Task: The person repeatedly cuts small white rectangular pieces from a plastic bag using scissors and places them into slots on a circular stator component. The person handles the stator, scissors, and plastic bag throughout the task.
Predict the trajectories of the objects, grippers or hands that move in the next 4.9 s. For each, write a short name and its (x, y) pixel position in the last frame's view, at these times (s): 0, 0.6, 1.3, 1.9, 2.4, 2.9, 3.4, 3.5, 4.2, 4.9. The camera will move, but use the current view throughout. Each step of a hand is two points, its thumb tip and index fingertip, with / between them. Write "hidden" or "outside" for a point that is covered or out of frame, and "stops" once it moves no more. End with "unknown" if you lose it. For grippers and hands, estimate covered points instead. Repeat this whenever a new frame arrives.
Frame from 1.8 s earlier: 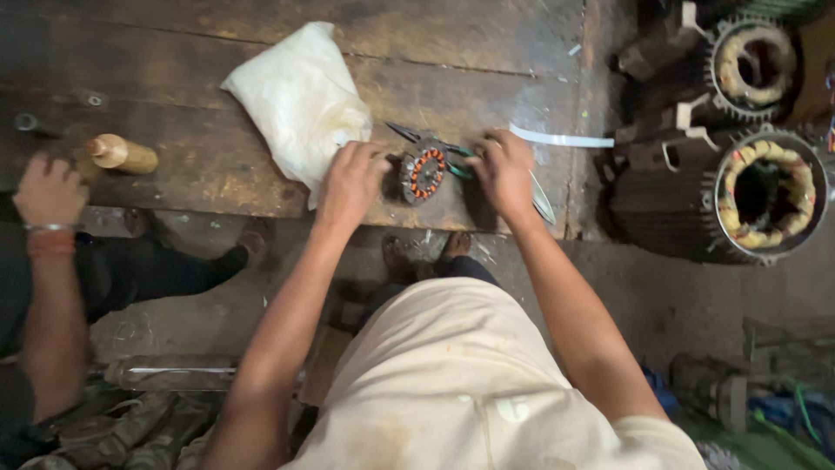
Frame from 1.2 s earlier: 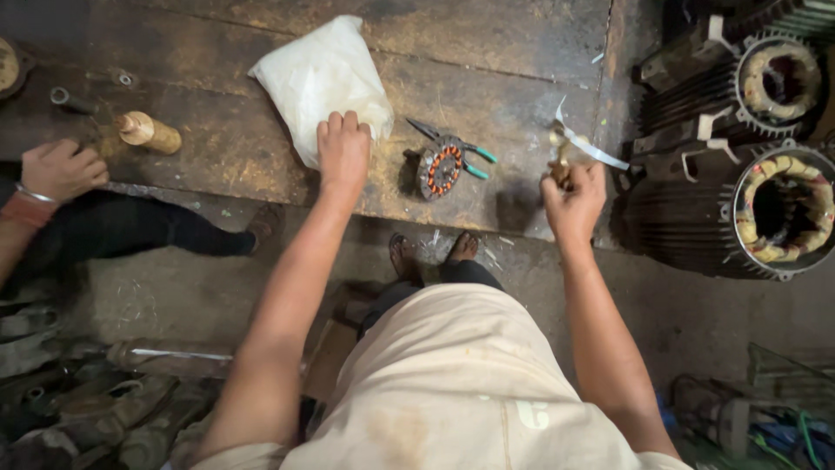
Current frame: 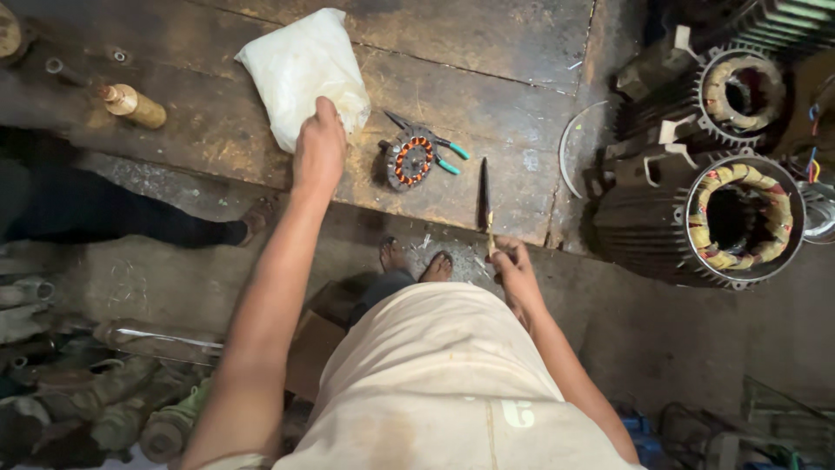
brass-handled scissors: (487, 215) (526, 221) (497, 252) (496, 251) (501, 246) (492, 247) (493, 222) (516, 214) (523, 221) (523, 221)
small white insulation piece: hidden (405, 170) (495, 189) (494, 190) (488, 185) (484, 182) (472, 198) (472, 233) (466, 248) (469, 252)
left hand: (334, 119)/(327, 115) (416, 172)/(413, 165) (488, 193)/(491, 174) (488, 197)/(489, 177) (486, 186)/(490, 166) (488, 186)/(484, 171) (469, 207)/(466, 197) (469, 238)/(469, 230) (461, 248)/(463, 239) (459, 250)/(464, 243)
right hand: (494, 252)/(489, 245) (509, 272)/(508, 271) (487, 319)/(473, 297) (470, 309)/(482, 307) (477, 300)/(491, 306) (469, 300)/(480, 300) (486, 259)/(500, 266) (508, 240)/(527, 238) (472, 259)/(475, 251) (471, 259)/(483, 255)

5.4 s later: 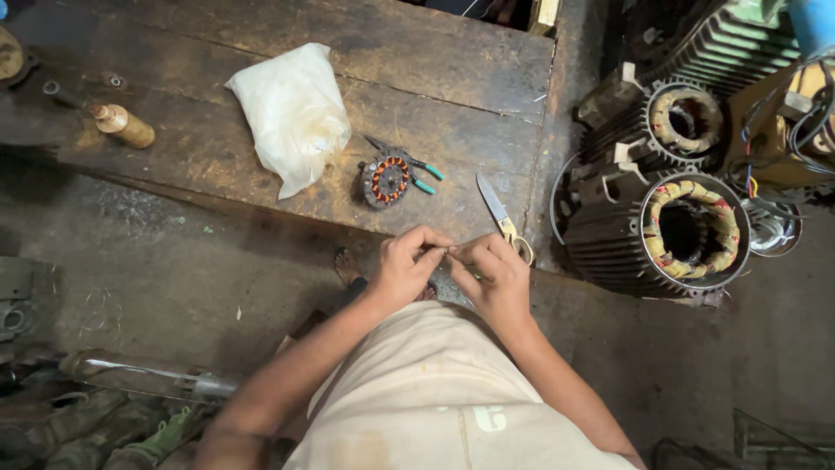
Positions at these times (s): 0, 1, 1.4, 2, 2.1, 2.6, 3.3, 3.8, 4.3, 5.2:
brass-handled scissors: (504, 222) (504, 222) (504, 222) (506, 223) (507, 226) (484, 223) (482, 208) (489, 213) (493, 220) (488, 212)
small white insulation piece: (449, 251) (459, 259) (465, 259) (448, 215) (446, 211) (450, 210) (455, 209) (460, 206) (452, 214) (436, 231)
left hand: (442, 248)/(444, 242) (449, 264)/(449, 259) (457, 264)/(456, 255) (444, 227)/(444, 222) (437, 241)/(438, 234) (436, 237)/(446, 217) (434, 237)/(454, 215) (435, 233)/(456, 212) (442, 229)/(459, 212) (435, 234)/(437, 228)
right hand: (450, 264)/(458, 254) (464, 269)/(468, 264) (468, 267)/(470, 263) (516, 258)/(504, 239) (515, 259)/(507, 245) (464, 215)/(467, 206) (468, 206)/(474, 199) (471, 209)/(475, 198) (476, 211)/(479, 203) (439, 242)/(445, 223)

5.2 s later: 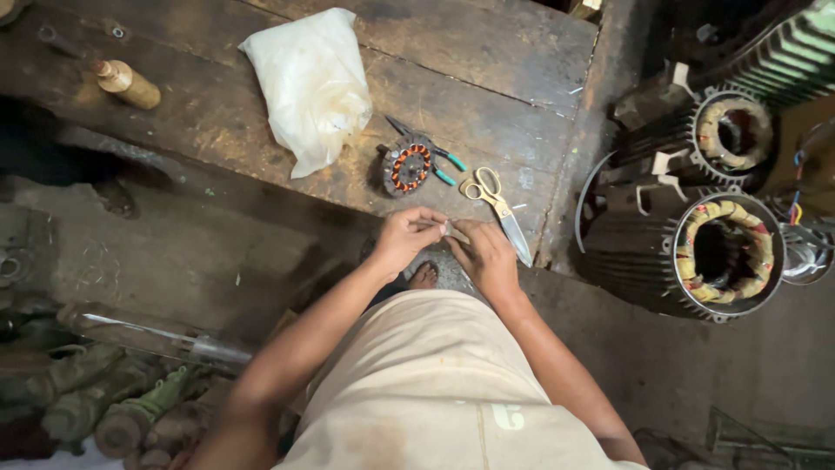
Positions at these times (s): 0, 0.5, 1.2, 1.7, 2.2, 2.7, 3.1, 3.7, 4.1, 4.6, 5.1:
small round stator with copper coils: (406, 167) (406, 167) (396, 161) (408, 176) (406, 178) (406, 179) (405, 176) (397, 179) (413, 179) (425, 184) (424, 186)
small white insulation piece: (445, 228) (410, 207) (419, 190) (387, 168) (384, 172) (382, 176) (380, 178) hidden hidden hidden hidden
left hand: (442, 230)/(445, 223) (410, 206)/(411, 199) (386, 182)/(391, 111) (386, 204)/(404, 137) (386, 207)/(402, 137) (389, 203)/(402, 137) (386, 205)/(402, 138) (388, 207)/(402, 144) (405, 198)/(406, 149) (417, 181)/(418, 154) (421, 183)/(422, 157)
right hand: (448, 242)/(456, 224) (410, 216)/(416, 198) (419, 198)/(428, 187) (391, 170)/(394, 158) (390, 168)/(399, 160) (396, 171)/(398, 165) (396, 167)/(400, 160) (394, 166)/(401, 158) (409, 192)/(420, 174) (425, 196)/(434, 180) (423, 196)/(432, 177)

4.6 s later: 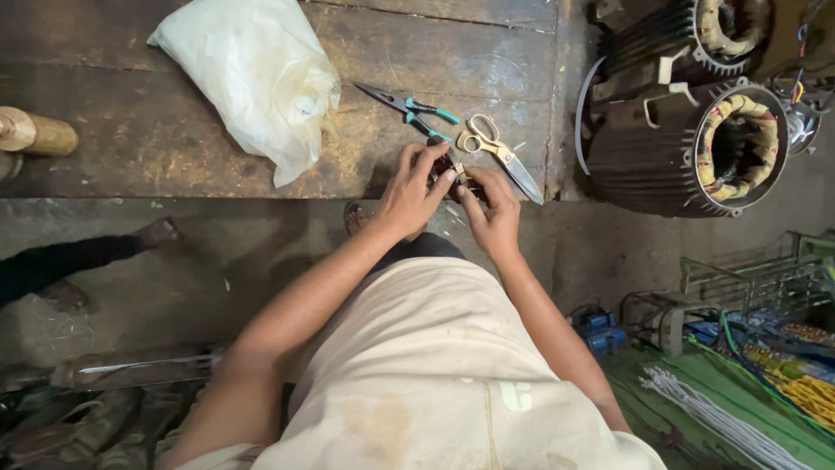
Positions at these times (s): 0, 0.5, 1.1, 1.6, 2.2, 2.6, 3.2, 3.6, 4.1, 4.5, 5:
brass-handled scissors: (502, 154) (502, 154) (502, 154) (502, 154) (494, 154) (551, 144) (488, 185) (510, 186) (581, 203) (564, 262) (565, 265)
small round stator with copper coils: (455, 175) (455, 177) (457, 177) (446, 164) (405, 163) stops
small white insulation piece: hidden hidden hidden hidden hidden hidden hidden (358, 120) (529, 170) (591, 213) (591, 227)
left hand: (449, 176)/(443, 143) (451, 175)/(445, 143) (447, 177)/(446, 144) (437, 158)/(450, 133) (312, 114)/(308, 108) (311, 108)/(306, 105) (315, 118)/(311, 108) (372, 120)/(361, 110) (537, 163)/(532, 153) (583, 224)/(584, 198) (588, 236)/(585, 215)
right hand: (460, 190)/(467, 171) (459, 191)/(465, 168) (456, 194)/(468, 175) (435, 184)/(452, 166) (495, 172)/(506, 147) (535, 152)/(541, 146) (505, 214)/(493, 199) (509, 217)/(508, 223) (559, 267)/(558, 263) (574, 329)/(533, 296) (558, 328)/(540, 305)

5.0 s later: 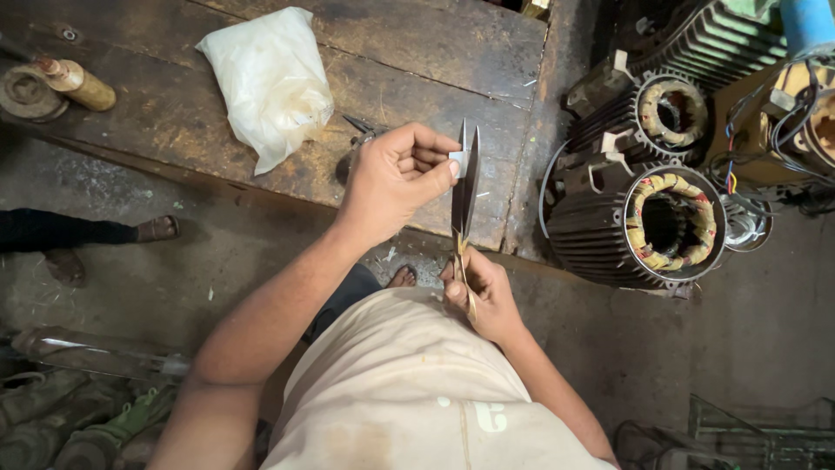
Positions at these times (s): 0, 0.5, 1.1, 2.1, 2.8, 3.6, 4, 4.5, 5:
brass-handled scissors: (462, 228) (467, 228) (464, 226) (459, 218) (486, 198) stops
small white insulation piece: (458, 163) (459, 163) (456, 154) (441, 167) (439, 232) (436, 232) (430, 224) (415, 242) (426, 238)
left hand: (454, 170)/(453, 153) (457, 167)/(458, 150) (460, 160)/(457, 144) (432, 172)/(432, 163) (436, 236)/(437, 226) (428, 233)/(431, 225) (425, 226)/(429, 218) (412, 231)/(413, 227) (419, 232)/(421, 223)
right hand: (449, 287)/(449, 281) (446, 280)/(466, 286) (448, 282)/(454, 279) (453, 249)/(466, 260) (444, 236)/(447, 228) (435, 245)/(445, 240) (436, 229)/(442, 222) (426, 241)/(427, 234) (430, 243)/(433, 242)

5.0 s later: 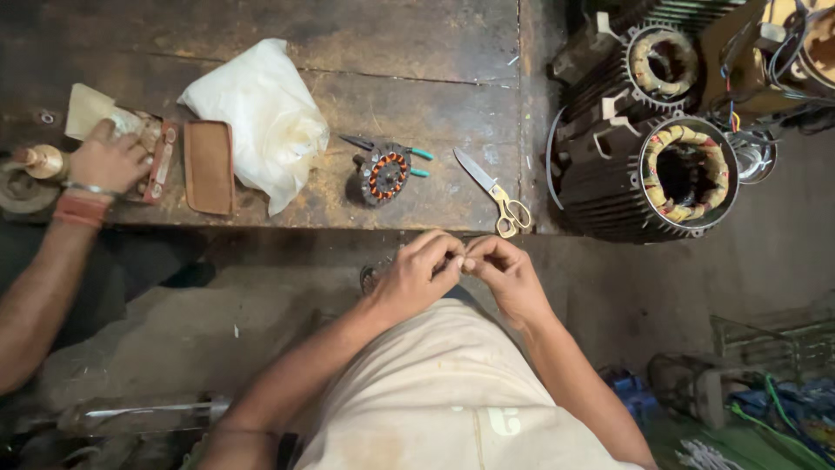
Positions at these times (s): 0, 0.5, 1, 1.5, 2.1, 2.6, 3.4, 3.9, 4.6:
brass-handled scissors: (497, 193) (501, 190) (491, 200) (474, 195) (477, 183) (479, 187) (473, 180) (471, 189) (473, 178)
small white insulation piece: (465, 261) (474, 206) (440, 187) (440, 184) (443, 178) (444, 181) (443, 180) hidden hidden
left hand: (460, 260)/(459, 250) (467, 201)/(464, 198) (431, 218)/(436, 196) (430, 217)/(438, 195) (435, 207)/(446, 181) (435, 208)/(446, 184) (437, 210)/(442, 186) (438, 212)/(442, 192) (442, 209)/(445, 183)
right hand: (467, 262)/(469, 261) (490, 224)/(488, 209) (482, 207)/(489, 194) (457, 192)/(460, 183) (458, 178)/(466, 171) (459, 181)/(462, 169) (454, 175)/(461, 167) (459, 185)/(456, 173) (460, 177)/(457, 167)

